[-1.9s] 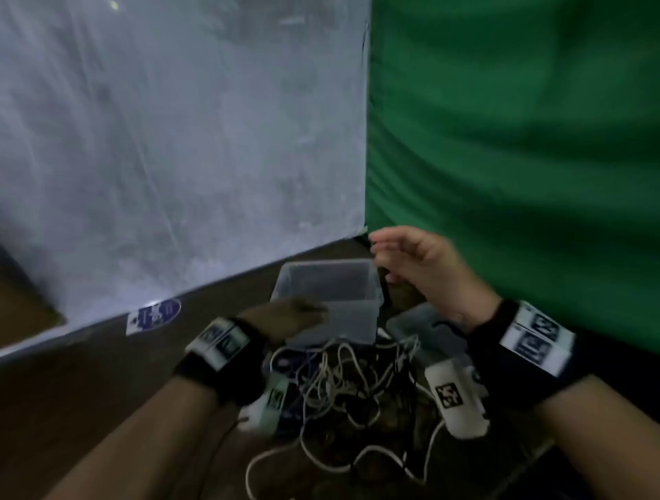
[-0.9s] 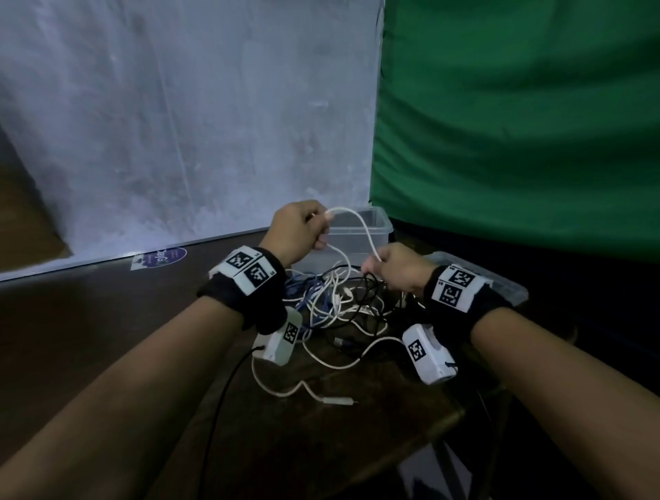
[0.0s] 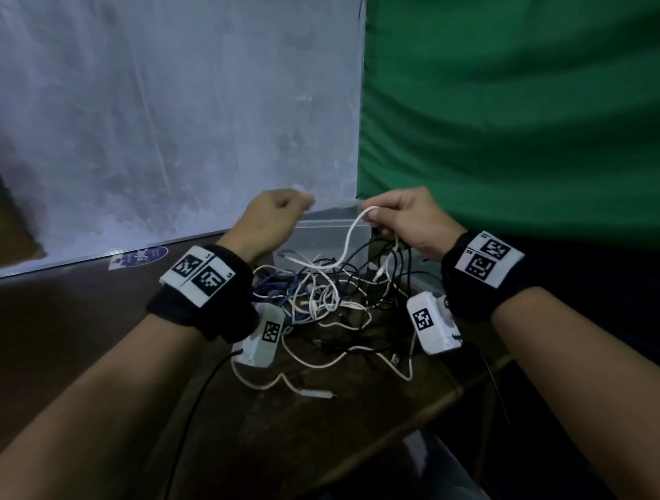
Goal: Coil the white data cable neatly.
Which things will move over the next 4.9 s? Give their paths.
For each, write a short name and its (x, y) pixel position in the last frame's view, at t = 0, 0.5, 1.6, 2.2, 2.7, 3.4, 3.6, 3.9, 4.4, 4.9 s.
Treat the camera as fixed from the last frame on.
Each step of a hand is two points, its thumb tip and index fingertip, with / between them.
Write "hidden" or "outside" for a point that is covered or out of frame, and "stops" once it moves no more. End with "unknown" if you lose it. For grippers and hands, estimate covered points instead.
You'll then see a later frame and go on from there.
white USB data cable: (353, 227) (353, 206) (373, 215) (390, 226) (366, 218) (392, 252) (373, 242) (374, 226) (400, 220) (373, 235)
left hand: (310, 193)/(316, 204) (322, 207)/(324, 212) (356, 213)/(361, 225) (367, 285)/(373, 288) (343, 202)/(347, 216) (362, 284)/(365, 292) (359, 247)/(355, 259) (363, 216)/(361, 223) (365, 280)/(366, 285) (357, 227)/(355, 241)
right hand: (370, 212)/(360, 206) (376, 253)/(387, 260) (377, 211)/(366, 225) (409, 164)/(395, 173) (372, 216)/(366, 235) (401, 189)/(390, 204) (383, 220)/(383, 238) (375, 218)/(387, 241) (424, 178)/(413, 191) (371, 229)/(384, 246)

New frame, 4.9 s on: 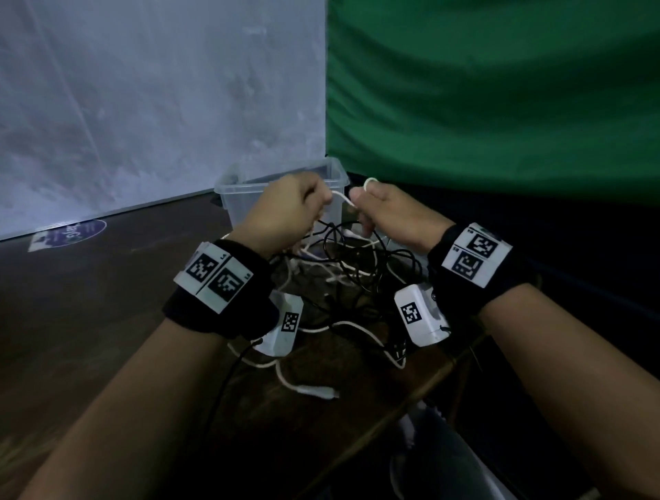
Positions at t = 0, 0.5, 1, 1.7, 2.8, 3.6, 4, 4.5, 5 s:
white USB data cable: (348, 199) (335, 197) (338, 180) (347, 196) (333, 225) (333, 186) (336, 184) (335, 194) (338, 186)
left hand: (327, 190)/(326, 206) (319, 247)/(318, 246) (287, 245)/(280, 244) (285, 246)/(287, 242) (318, 191)/(339, 177) (287, 164)/(292, 173) (307, 161)/(314, 183) (318, 177)/(331, 198) (296, 171)/(299, 196)
right hand: (345, 191)/(360, 211) (352, 172)/(364, 195) (367, 151)/(371, 168) (384, 183)/(384, 189) (322, 183)/(341, 207) (333, 144)/(344, 180) (337, 139)/(340, 172) (333, 158)/(330, 182) (347, 143)/(347, 168)

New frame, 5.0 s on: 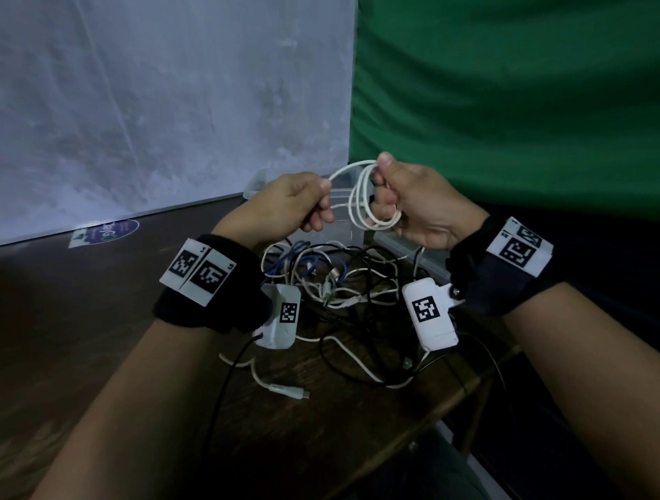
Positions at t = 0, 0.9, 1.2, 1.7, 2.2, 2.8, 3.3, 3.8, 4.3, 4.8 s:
white USB data cable: (367, 196) (361, 199) (365, 199) (369, 206) (379, 192) (372, 193) (381, 184) (380, 185) (367, 186) (366, 208)
left hand: (327, 180)/(329, 205) (341, 189)/(358, 204) (366, 207)/(372, 215) (363, 248)/(358, 218) (346, 250)/(342, 240) (308, 173)/(298, 171) (349, 190)/(343, 193) (370, 205)/(370, 206) (357, 195)/(368, 199) (354, 201)/(359, 208)
right hand: (378, 154)/(378, 179) (368, 170)/(364, 184) (368, 173)/(364, 187) (377, 162)/(373, 188) (388, 145)/(384, 163) (376, 158)/(374, 176) (391, 147)/(385, 163) (392, 153)/(387, 162) (384, 163)/(381, 172) (372, 179)/(365, 188)

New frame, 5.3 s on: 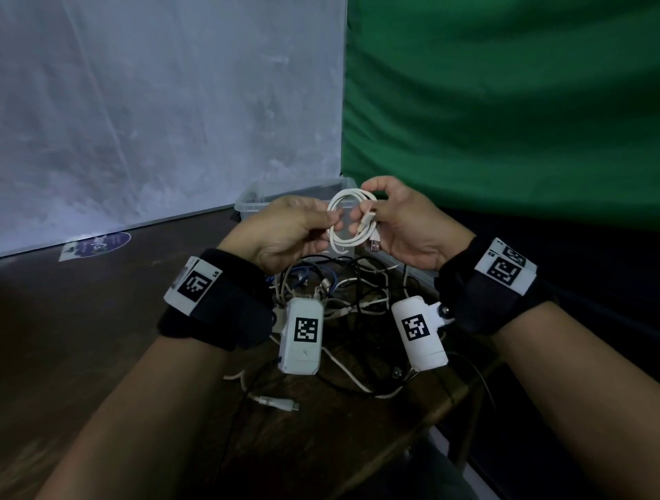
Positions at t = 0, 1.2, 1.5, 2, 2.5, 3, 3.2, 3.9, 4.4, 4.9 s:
white USB data cable: (352, 219) (331, 223) (320, 223) (333, 227) (338, 228) (340, 232) (338, 233) (342, 232) (342, 220) (352, 217)
left hand: (341, 214)/(351, 216) (332, 187)/(330, 216) (316, 191)/(317, 217) (316, 204)/(318, 213) (323, 211)/(330, 215) (322, 214)/(328, 223) (323, 217)/(329, 241) (326, 204)/(331, 216) (329, 197)/(329, 210) (327, 188)/(340, 205)
right hand: (357, 207)/(361, 187) (346, 209)/(345, 209) (343, 222)/(339, 220) (356, 206)/(354, 196) (350, 208)/(343, 201) (349, 222)/(342, 213) (349, 222)/(348, 215) (349, 221)/(343, 215) (345, 211)/(355, 214) (351, 185)/(344, 200)

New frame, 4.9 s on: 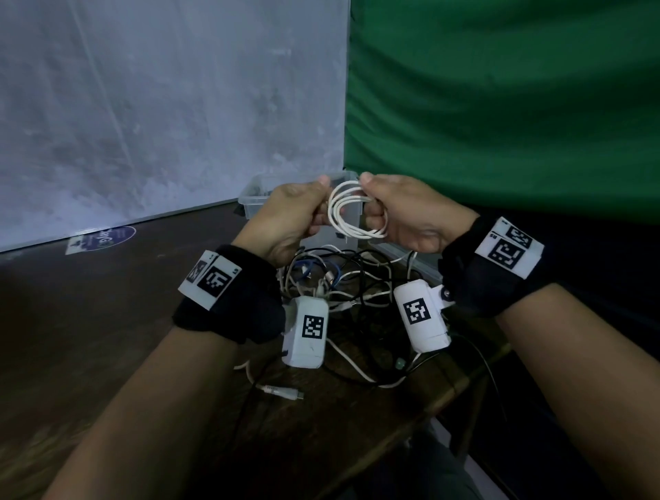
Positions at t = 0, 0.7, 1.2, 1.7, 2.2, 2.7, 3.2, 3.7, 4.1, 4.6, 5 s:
white USB data cable: (356, 209) (363, 208) (361, 214) (354, 219) (354, 217) (347, 224) (350, 213) (345, 224) (361, 213) (363, 215) (369, 206)
left hand: (331, 181)/(344, 198) (334, 179)/(339, 185) (351, 210)/(340, 207) (347, 209)/(335, 207) (341, 198)/(352, 201) (336, 213)/(348, 207) (312, 179)/(323, 172) (308, 196)/(317, 194) (333, 176)/(342, 175) (335, 221)/(337, 211) (336, 201)/(341, 192)
right hand: (355, 177)/(348, 193) (374, 177)/(374, 193) (360, 181)/(359, 195) (351, 191)/(351, 203) (356, 191)/(350, 200) (347, 197)/(341, 209) (351, 190)/(354, 199) (345, 209)/(345, 208) (359, 199)/(363, 206) (367, 196)/(364, 202) (377, 192)/(374, 197)

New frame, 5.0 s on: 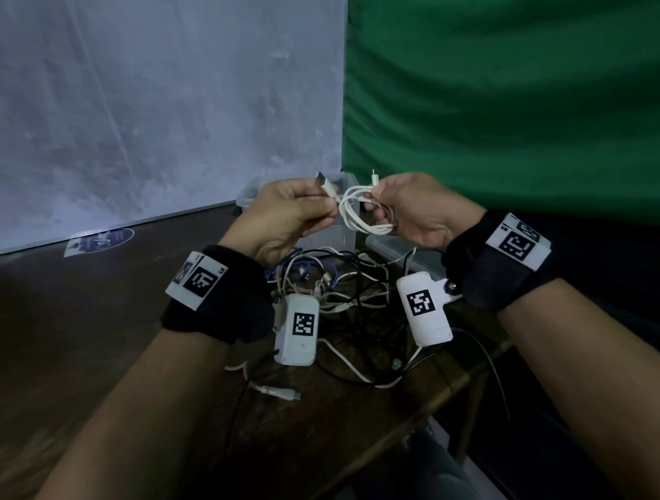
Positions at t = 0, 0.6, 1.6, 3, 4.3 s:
white USB data cable: (365, 208) (350, 229) (355, 229) (349, 221) (350, 233)
left hand: (332, 204)/(338, 195) (339, 206)/(346, 213) (346, 217)/(345, 212) (338, 201)/(330, 207) (337, 224)/(337, 222)
right hand: (373, 194)/(371, 199) (348, 207)/(349, 215) (361, 206)/(354, 209) (348, 203)/(348, 204) (358, 218)/(342, 220)

